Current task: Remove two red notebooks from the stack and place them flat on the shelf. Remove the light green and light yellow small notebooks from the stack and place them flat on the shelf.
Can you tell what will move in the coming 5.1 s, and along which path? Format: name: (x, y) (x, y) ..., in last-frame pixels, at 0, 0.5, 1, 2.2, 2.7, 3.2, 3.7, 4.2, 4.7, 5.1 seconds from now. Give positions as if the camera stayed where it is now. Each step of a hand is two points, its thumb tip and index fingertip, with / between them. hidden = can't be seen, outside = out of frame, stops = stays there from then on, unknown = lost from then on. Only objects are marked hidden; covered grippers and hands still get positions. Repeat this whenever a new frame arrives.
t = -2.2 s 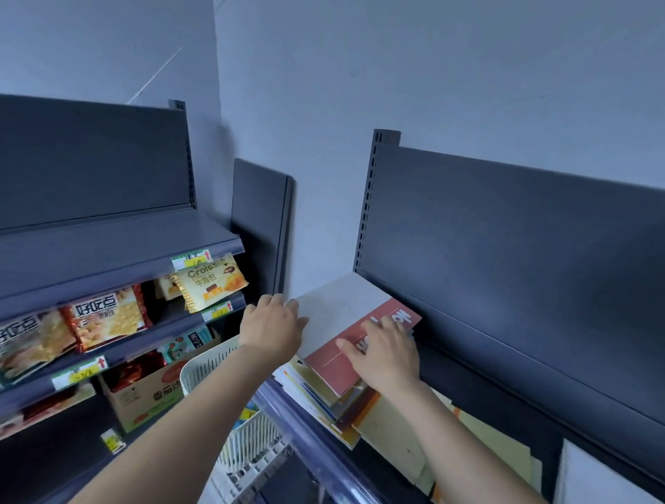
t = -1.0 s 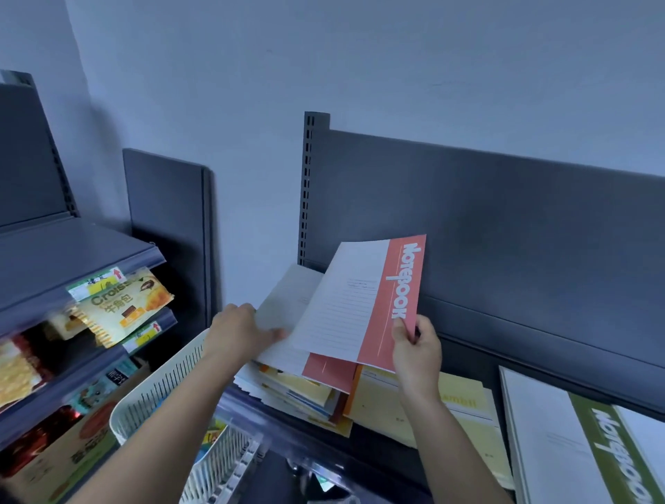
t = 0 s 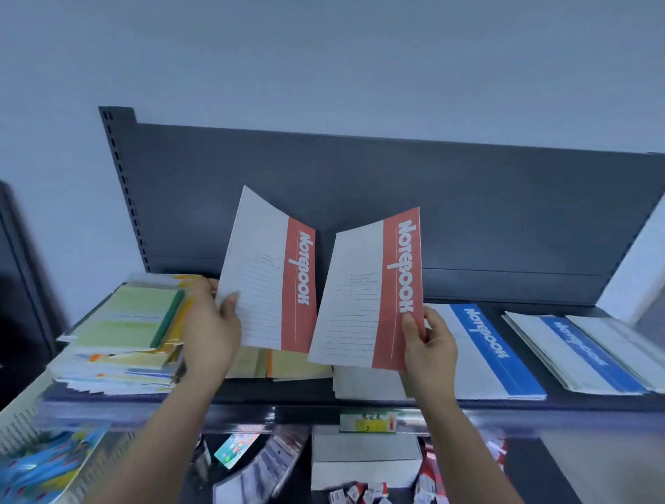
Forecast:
red and white notebook: (370, 292) (500, 335) (474, 344) (470, 347) (457, 343) stops
red and white notebook: (268, 275) (413, 327) (396, 340) (382, 348) (374, 335) stops
small light green Gambit notebook: (130, 317) (130, 317) (130, 317) (130, 317) (130, 317) (130, 317) (130, 317) (121, 297) (169, 269) (230, 282)
small pale yellow Gambit notebook: hidden hidden hidden hidden hidden hidden hidden (134, 334) (124, 310) (131, 267)
left hand: (230, 289)/(221, 290) (360, 333)/(350, 332) (361, 344)/(344, 339) (405, 375)/(374, 350) (283, 425)/(263, 401) (93, 442)/(88, 422) (95, 335)/(77, 334) (85, 286)/(92, 281) (119, 312)/(95, 314) (118, 268)/(103, 265)
right hand: (407, 309)/(403, 306) (553, 351)/(554, 351) (517, 346)/(517, 344) (486, 353)/(477, 336) (377, 377)/(368, 353) (209, 379)/(204, 355) (124, 339)/(153, 305) (126, 286)/(125, 239) (194, 254)/(181, 248) (254, 266)/(252, 265)

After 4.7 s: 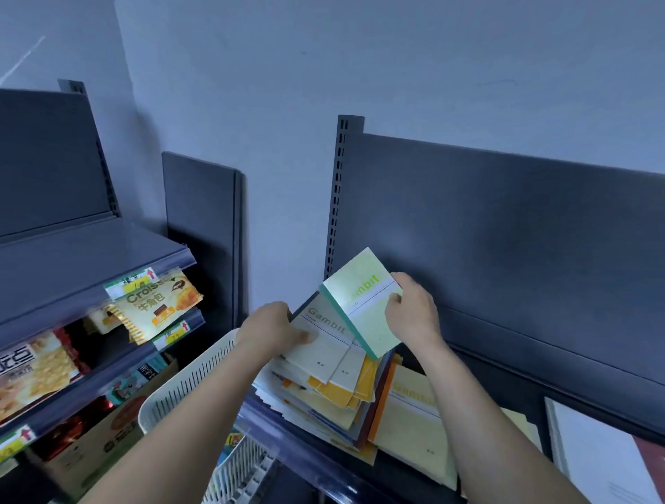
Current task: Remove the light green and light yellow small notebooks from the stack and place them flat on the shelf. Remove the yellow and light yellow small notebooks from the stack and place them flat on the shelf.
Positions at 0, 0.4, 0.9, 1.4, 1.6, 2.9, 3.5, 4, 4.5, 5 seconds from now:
small light green Gambit notebook: (366, 301) (431, 339) (522, 430) (510, 465) (509, 462) (515, 468) stops
small pale yellow Gambit notebook: (320, 338) (345, 302) (448, 406) (439, 437) (433, 428) (419, 436) (419, 436) (419, 436) (419, 436) hidden
small pale yellow Gambit notebook: (349, 368) (349, 368) (349, 368) (349, 368) (349, 368) (349, 368) (345, 327) (412, 333) (427, 406) (419, 431)
yellow and white notebook: (338, 391) (338, 391) (338, 391) (338, 391) (338, 391) (338, 391) (314, 351) (345, 306) (371, 307) (394, 328)
left hand: (311, 332)/(290, 325) (328, 294)/(315, 285) (415, 385)/(422, 346) (444, 438)/(406, 394) (440, 446)/(406, 409) (303, 346)/(290, 341) (300, 312)/(287, 322) (311, 290)/(307, 296) (331, 295)/(329, 301) (350, 313)/(349, 319)
right hand: (398, 293)/(384, 280) (471, 334)/(465, 328) (574, 430)/(563, 426) (507, 487)/(540, 454) (480, 490)/(527, 454) (357, 369)/(376, 354) (354, 341)/(374, 350) (430, 351)/(438, 348) (445, 421)/(460, 421) (426, 360)/(425, 368)

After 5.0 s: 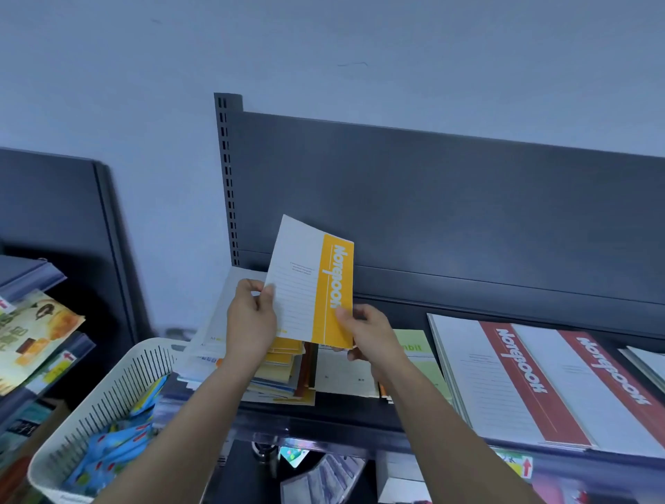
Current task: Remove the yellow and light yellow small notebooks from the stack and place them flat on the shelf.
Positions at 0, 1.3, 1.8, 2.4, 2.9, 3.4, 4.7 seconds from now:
yellow and white notebook: (310, 284) (457, 307) outside outside outside outside outside
yellow and white notebook: (234, 317) (366, 285) (528, 328) (649, 344) (649, 373) (629, 388) (609, 368)
left hand: (268, 281)/(268, 288) (340, 295)/(340, 298) (531, 347)/(529, 351) outside outside outside outside
right hand: (340, 304)/(340, 311) (494, 329)/(488, 330) outside outside outside outside outside

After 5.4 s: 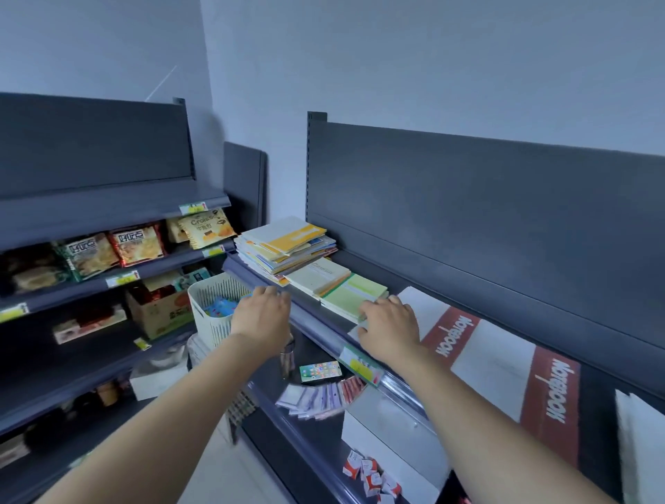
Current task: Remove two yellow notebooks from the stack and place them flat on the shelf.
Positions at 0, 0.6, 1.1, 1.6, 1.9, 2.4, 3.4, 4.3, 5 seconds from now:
yellow and white notebook: (284, 235) (284, 235) (284, 235) (297, 230) (301, 226) (310, 222) (532, 377) outside outside
yellow and white notebook: hidden hidden hidden (271, 247) (277, 233) (290, 220) (441, 320) outside outside
left hand: (284, 313)/(285, 295) (252, 252)/(248, 247) (254, 229)/(253, 233) (267, 227)/(261, 230) (262, 224)/(258, 224) (268, 210)/(267, 212) (397, 295)/(394, 297) (623, 403)/(618, 408) outside/(635, 429)
right hand: (359, 321)/(362, 309) (291, 256)/(298, 250) (281, 234)/(307, 234) (312, 239)/(320, 245) (320, 234)/(322, 240) (330, 239)/(328, 241) (585, 424)/(576, 426) outside outside

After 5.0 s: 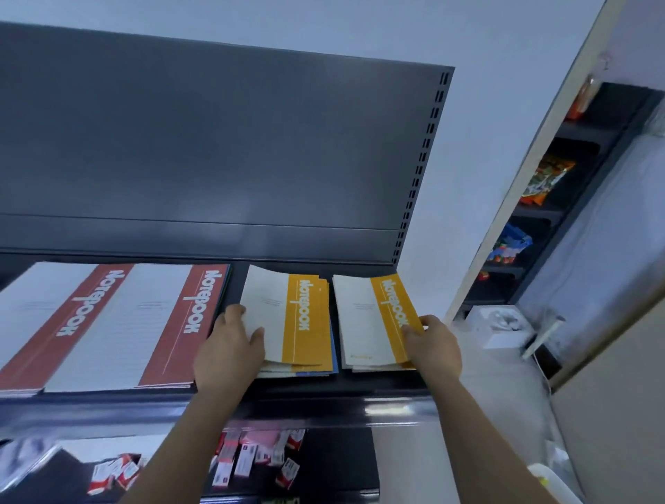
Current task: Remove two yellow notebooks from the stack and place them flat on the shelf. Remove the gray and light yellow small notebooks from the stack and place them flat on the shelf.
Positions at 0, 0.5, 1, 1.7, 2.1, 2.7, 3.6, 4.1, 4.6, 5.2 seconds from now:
left hand: (257, 326)/(240, 308) (267, 340)/(248, 326) (138, 368)/(122, 341) outside outside outside outside outside outside outside
right hand: (410, 320)/(418, 317) (409, 329)/(420, 317) (278, 330)/(282, 303) outside outside outside outside outside outside outside

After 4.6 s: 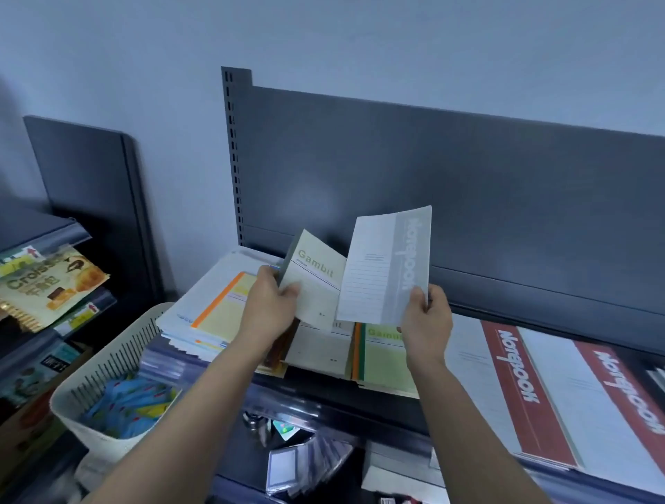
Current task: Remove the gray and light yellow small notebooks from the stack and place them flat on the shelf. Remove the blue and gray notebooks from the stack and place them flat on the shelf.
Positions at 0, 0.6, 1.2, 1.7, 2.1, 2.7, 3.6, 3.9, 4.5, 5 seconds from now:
gray and white notebook: (387, 267) (481, 322) (501, 356) (664, 403) outside outside outside hidden hidden hidden
small pale yellow Gambit notebook: (313, 279) (385, 341) (387, 346) stops
small yellow notebook with orange spine: (229, 307) (229, 307) (229, 307) (229, 307) (229, 307) (229, 307) (229, 307) (229, 307) (229, 307) (246, 291)
left hand: (295, 279)/(284, 277) (379, 349)/(358, 337) (436, 353)/(415, 352) (573, 391)/(574, 390) outside outside (474, 432)/(459, 408) (341, 424)/(332, 394) (213, 342)/(206, 333) (210, 288)/(192, 292)
right hand: (419, 288)/(410, 294) (518, 338)/(505, 345) (537, 369)/(524, 370) outside outside outside (548, 415)/(529, 382) (426, 394)/(414, 367) (271, 328)/(281, 311) (243, 295)/(279, 274)

